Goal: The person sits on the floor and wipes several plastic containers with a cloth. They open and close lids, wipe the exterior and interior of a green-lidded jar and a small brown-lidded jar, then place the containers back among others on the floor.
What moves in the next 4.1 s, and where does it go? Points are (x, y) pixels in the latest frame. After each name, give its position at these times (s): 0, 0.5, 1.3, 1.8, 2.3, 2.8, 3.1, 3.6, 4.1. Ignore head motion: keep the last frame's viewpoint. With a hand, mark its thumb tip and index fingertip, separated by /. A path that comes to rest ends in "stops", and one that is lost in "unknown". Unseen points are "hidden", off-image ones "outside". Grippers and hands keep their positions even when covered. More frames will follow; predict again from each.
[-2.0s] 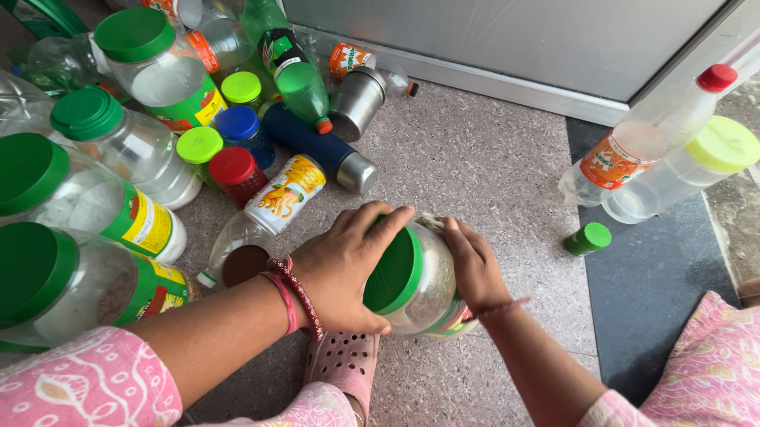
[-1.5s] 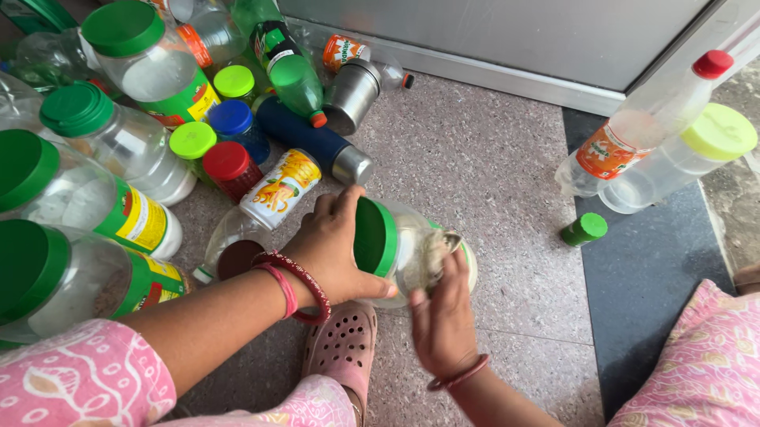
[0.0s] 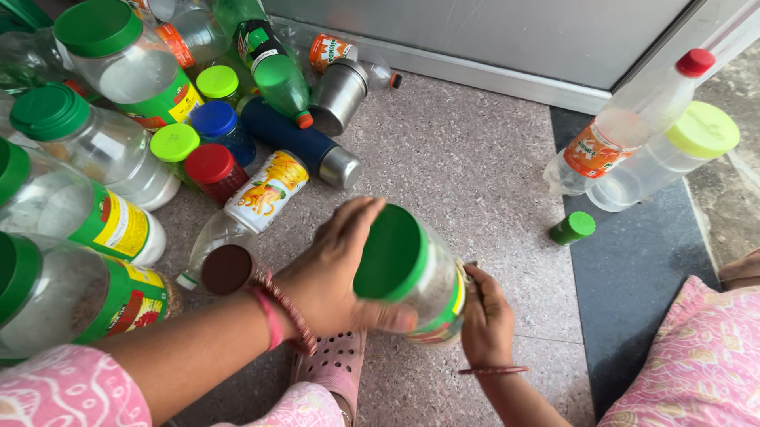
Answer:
clear plastic jar of grains with green label: (425, 285) (427, 322) (425, 290) (437, 289) (441, 290) (425, 294) (433, 309) (434, 333) (449, 319)
green Tata Tea jar lid: (387, 253) (387, 304) (425, 263) (439, 262) (439, 262) (437, 255) (443, 246) (470, 327) (468, 278)
small beige wiping cloth: (471, 273) (422, 251) (444, 217) (451, 217) (458, 217) (465, 217) (482, 197) hidden hidden
left hand: (405, 330)/(383, 196) (364, 380)/(412, 249) (406, 328)/(413, 209) (407, 318)/(403, 205) (406, 316)/(401, 202) (408, 329)/(394, 193) (432, 338)/(402, 186) (416, 362)/(462, 216) (430, 351)/(446, 192)
right hand: (471, 281)/(467, 266) (438, 257)/(421, 250) (459, 226)/(452, 209) (437, 311)/(442, 287) (406, 419)/(408, 358) (410, 267)/(464, 207) (412, 301)/(463, 216) (463, 371)/(447, 292) (441, 309)/(493, 223)

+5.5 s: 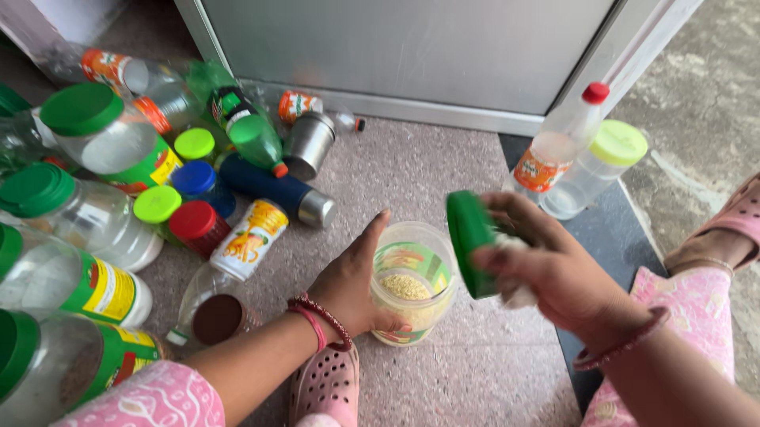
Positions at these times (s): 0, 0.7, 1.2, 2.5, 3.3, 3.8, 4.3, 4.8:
clear plastic jar of grains with green label: (411, 285) (386, 312) stops
green Tata Tea jar lid: (470, 243) (413, 280) (402, 238) (396, 244) (396, 234) (393, 210) (366, 230) (375, 236)
small beige wiping cloth: (513, 270) (496, 289) (369, 257) (388, 233) (396, 269) (401, 294) (385, 275) (380, 291)
left hand: (404, 329)/(377, 209) (397, 241)/(413, 227) (378, 204)/(385, 198) (377, 183)/(408, 185) (398, 199)/(411, 187) (392, 211)/(404, 180) (319, 161)/(372, 168) (357, 188)/(385, 181)
right hand: (479, 261)/(457, 214) (495, 239)/(477, 240) (392, 298)/(373, 280) (405, 249)/(388, 212) (406, 288)/(407, 269) (395, 288)/(376, 294) (401, 291)/(397, 269) (388, 316)/(391, 291)

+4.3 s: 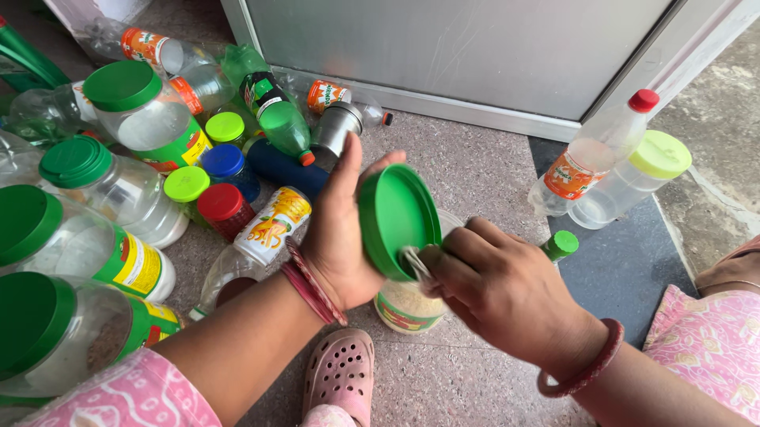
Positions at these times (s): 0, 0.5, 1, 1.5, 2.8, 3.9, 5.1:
clear plastic jar of grains with green label: (411, 301) (411, 301) (411, 301) (411, 301) (411, 301) (420, 276) (411, 288)
green Tata Tea jar lid: (400, 222) (411, 228) (437, 229) (433, 236) (378, 203) (376, 240) (374, 263)
small beige wiping cloth: (419, 269) (411, 285) (441, 280) (416, 248) (489, 230) (438, 295) (448, 314)
left hand: (360, 147)/(409, 158) (398, 177)/(423, 173) (421, 208)/(453, 189) (403, 184)/(446, 190) (410, 208)/(384, 163) (379, 277)/(407, 235) (393, 302)/(393, 261)
right hand: (434, 287)/(433, 264) (417, 311)/(422, 286) (445, 255)/(420, 270) (416, 287)/(413, 267) (508, 213)/(483, 218) (446, 312)/(441, 282) (450, 321)/(451, 295)

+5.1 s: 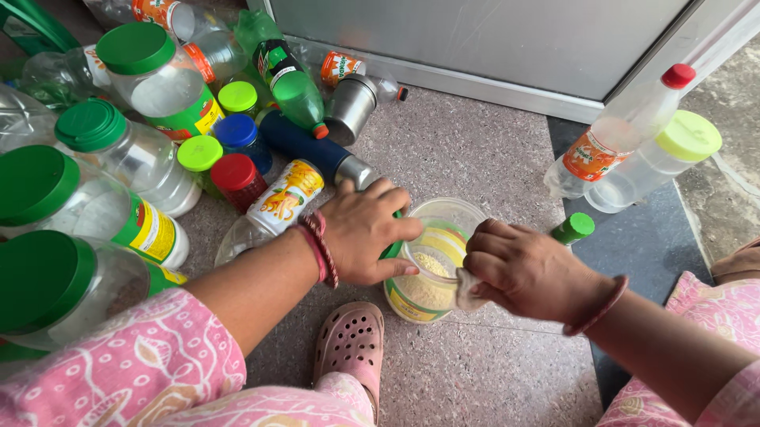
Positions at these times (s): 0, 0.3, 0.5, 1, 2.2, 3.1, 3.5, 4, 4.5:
clear plastic jar of grains with green label: (433, 261) (442, 250) (443, 249) (436, 245) (437, 235) (445, 252) (448, 265) stops
green Tata Tea jar lid: (393, 237) (398, 242) (399, 252) (397, 232) (355, 213) (400, 251) (425, 198) (464, 218) (462, 229)
small beige wiping cloth: (468, 289) (426, 280) (431, 280) (475, 266) (439, 261) (460, 258) (557, 251) (525, 261) (493, 267)
left hand: (411, 276)/(412, 236) (412, 272)/(413, 237) (413, 275)/(422, 223) (417, 261)/(410, 232) (422, 263)/(433, 227) (426, 273)/(426, 209) (465, 167)/(407, 167) (450, 173)/(433, 203) (439, 199)/(438, 208)
right hand: (469, 297)/(471, 271) (429, 286)/(447, 279) (438, 286)/(449, 269) (475, 270)/(473, 244) (443, 271)/(458, 262) (470, 253)/(468, 260) (566, 223)/(552, 235) (473, 276)/(529, 177) (448, 287)/(483, 173)

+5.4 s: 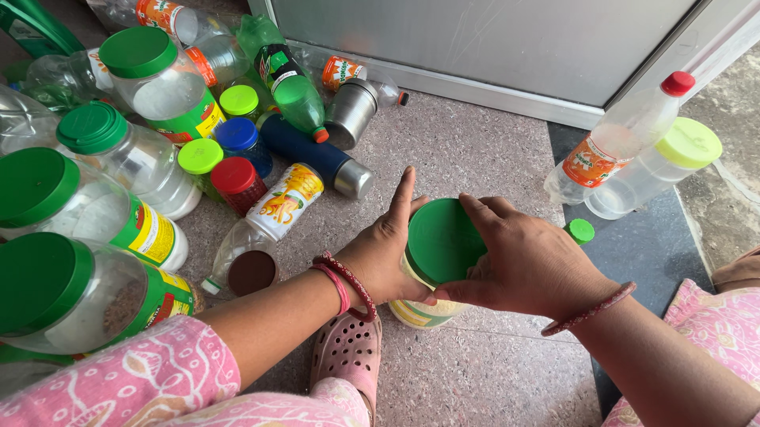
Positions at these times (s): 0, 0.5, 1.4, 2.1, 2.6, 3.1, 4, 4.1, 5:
small beige wiping cloth: (481, 268) (478, 266) hidden (539, 302) (502, 286) (469, 272) (450, 247) stops
left hand: (433, 304)/(404, 167) (437, 299)/(401, 172) (433, 297)/(405, 175) (431, 299)/(405, 176) (432, 298)/(405, 177) (432, 300)/(405, 177) (433, 301)/(409, 180) (432, 301)/(410, 180) (427, 297)/(419, 195)
right hand: (437, 303)/(462, 191) (432, 303)/(469, 195) (457, 293)/(435, 200) (458, 272)/(475, 204) (441, 270)/(475, 206) (446, 269)/(481, 209) (430, 299)/(465, 214) (429, 288)/(480, 219) (433, 311)/(425, 206)

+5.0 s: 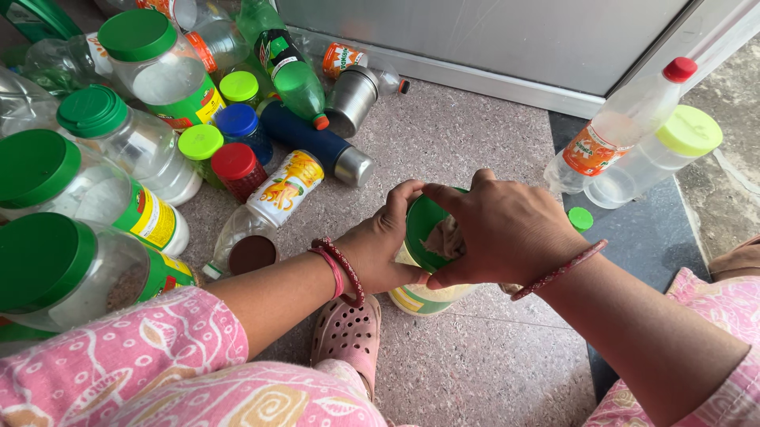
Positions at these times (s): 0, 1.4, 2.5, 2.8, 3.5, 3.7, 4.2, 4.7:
clear plastic jar of grains with green label: (430, 273) (527, 115) (565, 109) stops
green Tata Tea jar lid: (444, 230) (546, 68) (608, 52) stops
small beige wiping cloth: (446, 237) (544, 83) (394, 173) (384, 222) (428, 239) (448, 261) (637, 276) outside
small brown-lidded jar: (254, 256) hidden (257, 266) (260, 272) (399, 219) (428, 223) (679, 308) hidden
left hand: (427, 283)/(420, 181) (435, 215)/(450, 129) (252, 292)/(273, 238) (253, 277)/(269, 250) (404, 264)/(398, 175) (425, 267)/(421, 167) (536, 354)/(526, 199) (576, 416)/(699, 256)
right hand: (432, 295)/(425, 191) (523, 122)/(559, 53) (395, 180)/(390, 157) (383, 236)/(381, 212) (397, 275)/(415, 198) (403, 283)/(431, 201) (709, 252)/(630, 216) outside

